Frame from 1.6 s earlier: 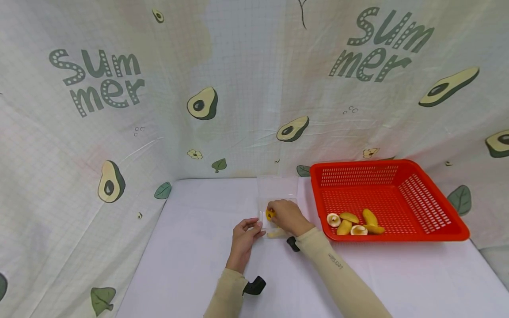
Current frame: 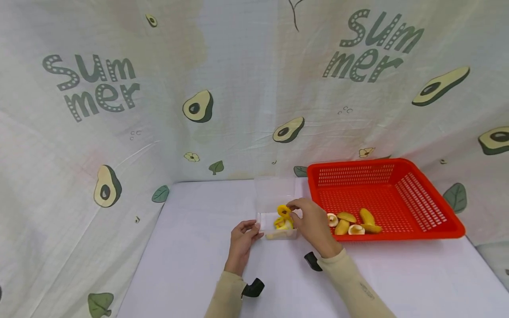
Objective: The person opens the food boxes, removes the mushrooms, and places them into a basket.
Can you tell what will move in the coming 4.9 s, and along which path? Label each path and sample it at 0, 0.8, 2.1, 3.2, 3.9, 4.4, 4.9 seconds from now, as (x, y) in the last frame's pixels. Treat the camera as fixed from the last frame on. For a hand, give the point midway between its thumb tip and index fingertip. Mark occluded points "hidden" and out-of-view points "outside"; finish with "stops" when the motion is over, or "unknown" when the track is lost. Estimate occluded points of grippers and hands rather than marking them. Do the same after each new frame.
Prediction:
orange-yellow chanterelle mushroom: (285, 213) (330, 210) (349, 196) stops
yellow chanterelle mushroom: (280, 223) (280, 223) (280, 223) (280, 223) (277, 224) (277, 221) (273, 209)
right hand: (291, 213) (338, 211) (321, 218) (276, 224) (277, 225) (277, 219) (274, 208)

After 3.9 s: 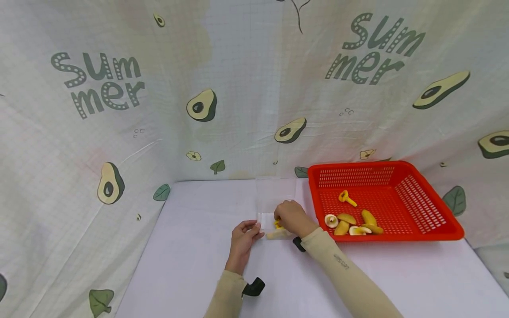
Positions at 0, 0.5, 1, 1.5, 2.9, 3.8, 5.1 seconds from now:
yellow chanterelle mushroom: (278, 223) (277, 220) (274, 209) (277, 204) (344, 200) hidden (343, 229)
right hand: (278, 224) (278, 219) (275, 208) (281, 206) (353, 203) (326, 218) (278, 228)

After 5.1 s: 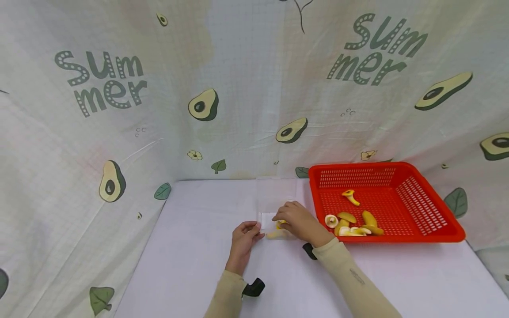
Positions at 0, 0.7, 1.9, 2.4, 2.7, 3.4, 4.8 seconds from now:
pale-capped yellow mushroom: hidden (283, 222) (298, 210) (324, 205) (334, 205) hidden (335, 230)
right hand: (278, 228) (279, 228) (305, 223) (332, 219) (341, 218) (324, 221) (277, 228)

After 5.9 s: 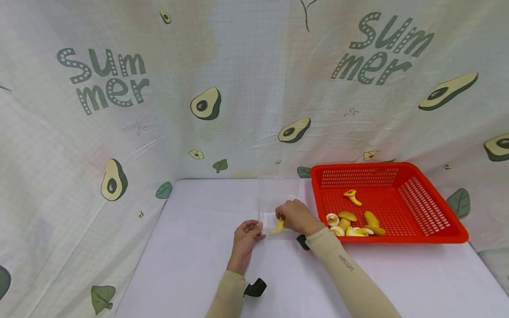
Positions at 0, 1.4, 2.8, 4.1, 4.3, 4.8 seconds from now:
long yellow chanterelle mushroom: (279, 227) (289, 219) (345, 202) (355, 223) stops
right hand: (283, 225) (294, 219) (355, 205) (304, 218) (295, 217) (290, 216)

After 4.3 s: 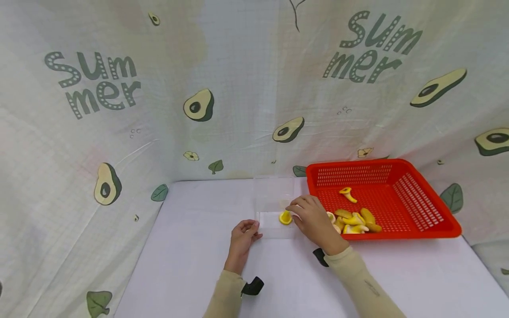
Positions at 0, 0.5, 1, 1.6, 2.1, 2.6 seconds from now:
round-capped yellow mushroom: (285, 217) (285, 217) (284, 218) (284, 219) (283, 213) (303, 206)
right hand: (291, 216) (286, 215) (289, 216) (290, 216) (291, 216) (312, 213)

